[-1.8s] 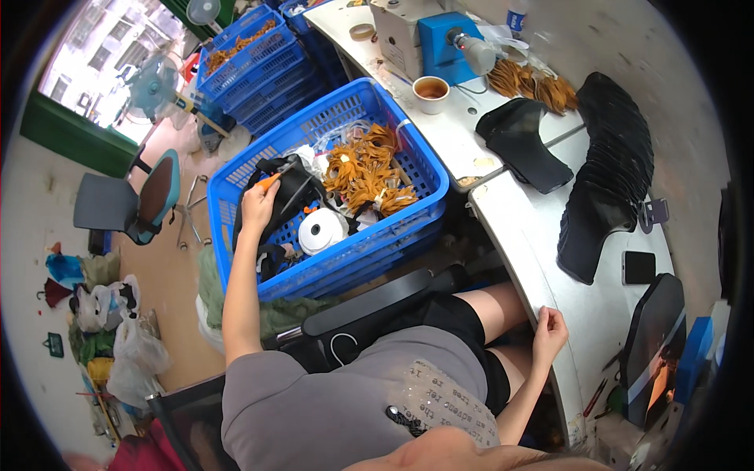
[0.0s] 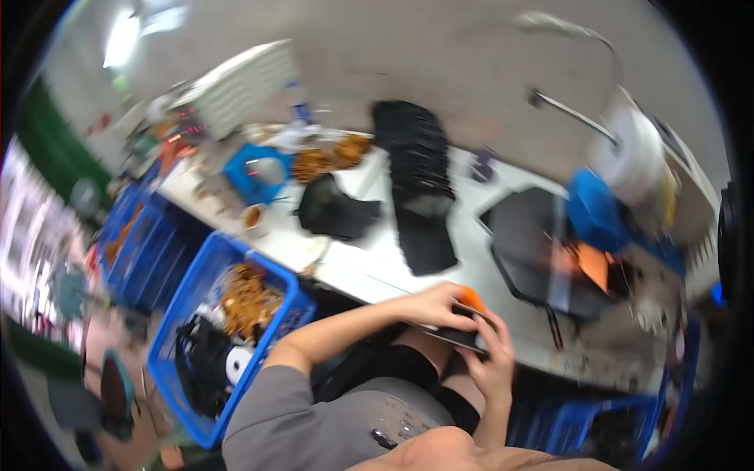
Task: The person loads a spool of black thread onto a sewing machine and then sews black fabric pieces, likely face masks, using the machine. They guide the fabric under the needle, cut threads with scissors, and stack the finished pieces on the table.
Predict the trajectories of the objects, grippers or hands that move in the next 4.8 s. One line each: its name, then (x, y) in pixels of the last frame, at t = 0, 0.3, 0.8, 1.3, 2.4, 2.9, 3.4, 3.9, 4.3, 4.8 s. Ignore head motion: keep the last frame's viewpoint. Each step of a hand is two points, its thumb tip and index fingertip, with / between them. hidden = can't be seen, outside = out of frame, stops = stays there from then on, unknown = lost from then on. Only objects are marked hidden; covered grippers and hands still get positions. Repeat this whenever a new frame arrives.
spool of black thread: (457, 331) (533, 307) (544, 275) (538, 289) (532, 294) (500, 346) (495, 391) (583, 358) (504, 206) (501, 82)
spool of white tape: (630, 153) (630, 153) (630, 153) (630, 153) (546, 84) (578, 281) (595, 438) stops
black spool stopper knob: (535, 98) (535, 98) (539, 94) hidden hidden hidden hidden (534, 313) hidden hidden
left hand: (465, 325)/(470, 311) (515, 259)/(515, 225) (545, 108)/(523, 86) (535, 83)/(519, 104) (549, 108)/(542, 67) (573, 272)/(571, 213) (613, 419)/(606, 406) (546, 330)/(549, 324) (476, 220)/(470, 190) (478, 89)/(480, 73)
right hand: (445, 353)/(464, 314) (553, 306)/(556, 292) (572, 277)/(569, 265) (560, 283)/(551, 289) (548, 290)/(544, 285) (510, 333)/(502, 331) (521, 368)/(529, 358) (574, 363)/(590, 354) (480, 243)/(501, 216) (489, 152)/(496, 126)

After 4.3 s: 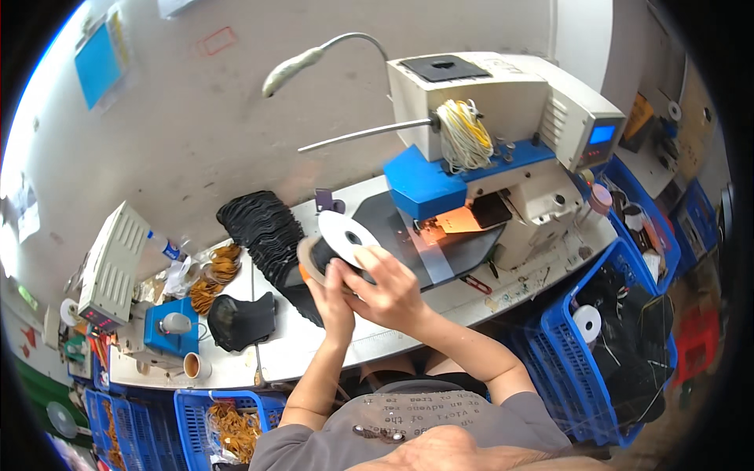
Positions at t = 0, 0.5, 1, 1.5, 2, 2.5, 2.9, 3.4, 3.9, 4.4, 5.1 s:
spool of black thread: (338, 250) (278, 156) (361, 137) (386, 132) stops
left hand: (331, 269)/(318, 245) (272, 168)/(269, 150) (287, 155)/(292, 135) (322, 142)/(315, 141) (316, 137)/(317, 135) (357, 175)/(321, 140) (375, 165)/(353, 134) (372, 176)/(357, 152) (397, 214)/(392, 205) (402, 221)/(402, 218) (394, 192)/(387, 181)
right hand: (344, 285)/(341, 258) (307, 213)/(298, 192) (390, 150)/(393, 151) (414, 152)/(419, 146) (451, 178)/(451, 169) (410, 148)/(414, 135) (402, 178)/(405, 168) (394, 184)/(395, 185) (399, 199)/(397, 201) (408, 207)/(409, 204) (408, 186)/(410, 183)

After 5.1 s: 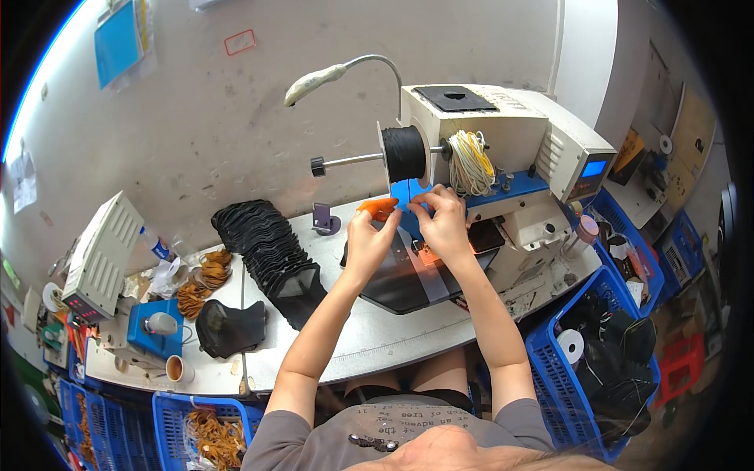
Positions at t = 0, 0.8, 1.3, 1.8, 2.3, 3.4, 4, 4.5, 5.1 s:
left hand: (398, 212)/(391, 201) (399, 207)/(393, 193) (407, 210)/(402, 204) (405, 199)/(399, 191) (404, 204)/(399, 201) (417, 289)/(418, 278) (410, 279)/(411, 275) (397, 258)/(392, 257) (398, 258)/(389, 258)
right hand: (411, 207)/(412, 205) (410, 203)/(411, 198) (412, 204)/(415, 196) (413, 208)/(414, 203) (409, 259)/(412, 252) (433, 284)/(434, 281) (426, 277)/(429, 276) (434, 274)/(437, 271) (433, 275)/(437, 272)

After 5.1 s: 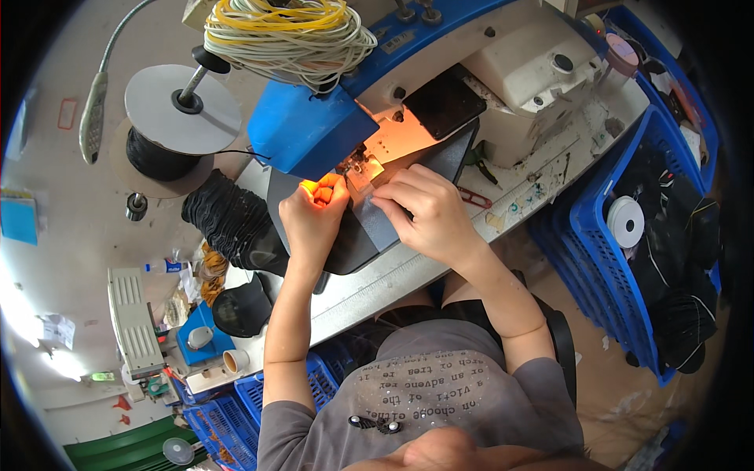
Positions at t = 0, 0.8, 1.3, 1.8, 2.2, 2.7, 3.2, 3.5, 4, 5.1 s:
red-handled thread snips: (474, 198) (474, 198) (474, 198) (464, 195) (468, 195) (399, 203) (361, 183) (361, 182) (362, 184) (365, 177)
right hand: (381, 200)/(384, 196) (381, 199)/(385, 197) (381, 200)/(384, 196) (473, 202)/(472, 190) (480, 203)/(478, 195) (423, 208)/(423, 192) (380, 190)/(379, 176) (379, 191)/(379, 176) (375, 194)/(375, 175) (380, 186)/(377, 172)

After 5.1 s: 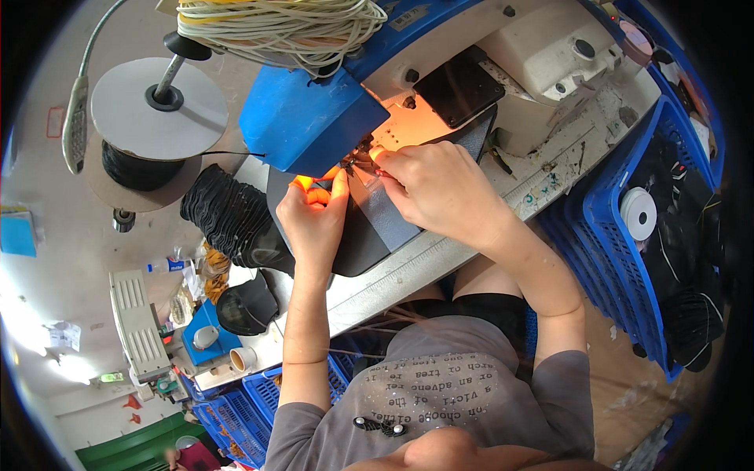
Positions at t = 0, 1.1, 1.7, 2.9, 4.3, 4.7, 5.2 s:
left hand: (341, 173)/(327, 174) (341, 175)/(329, 177) (331, 204)/(320, 201) (338, 181)/(327, 177) stops
right hand: (389, 179)/(386, 164) (387, 178)/(391, 169) (382, 183)/(392, 178) (383, 182)/(387, 169) (385, 179)/(396, 175) (382, 180)/(391, 171) (389, 183)/(398, 176)

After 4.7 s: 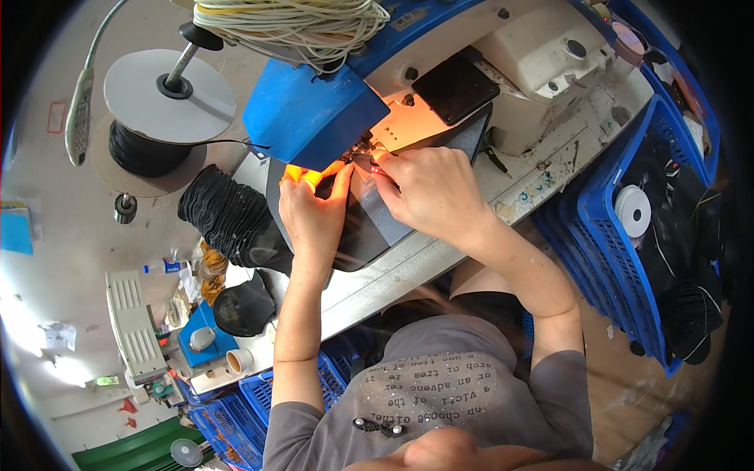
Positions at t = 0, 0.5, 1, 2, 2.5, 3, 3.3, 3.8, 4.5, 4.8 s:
red-handled thread snips: (371, 166) (373, 171) (388, 217) (376, 169) (375, 172) (379, 180) (409, 201) (445, 263) (459, 257) (456, 236)
left hand: (344, 172)/(331, 166) (340, 176)/(329, 170) (348, 199)/(351, 201) (332, 214)/(316, 197) (347, 184)/(334, 175) (350, 192)/(346, 172) (352, 190)/(344, 168) (356, 183)/(341, 161) (259, 247)/(244, 238) (272, 252)/(253, 242)
right hand: (380, 177)/(389, 169) (387, 180)/(396, 173) (396, 222)/(387, 198) (385, 176)/(393, 172) (384, 180)/(389, 173) (387, 185)/(394, 179) (417, 211)/(413, 192) (447, 270)/(444, 247) (460, 266)/(464, 253) (463, 241)/(459, 232)

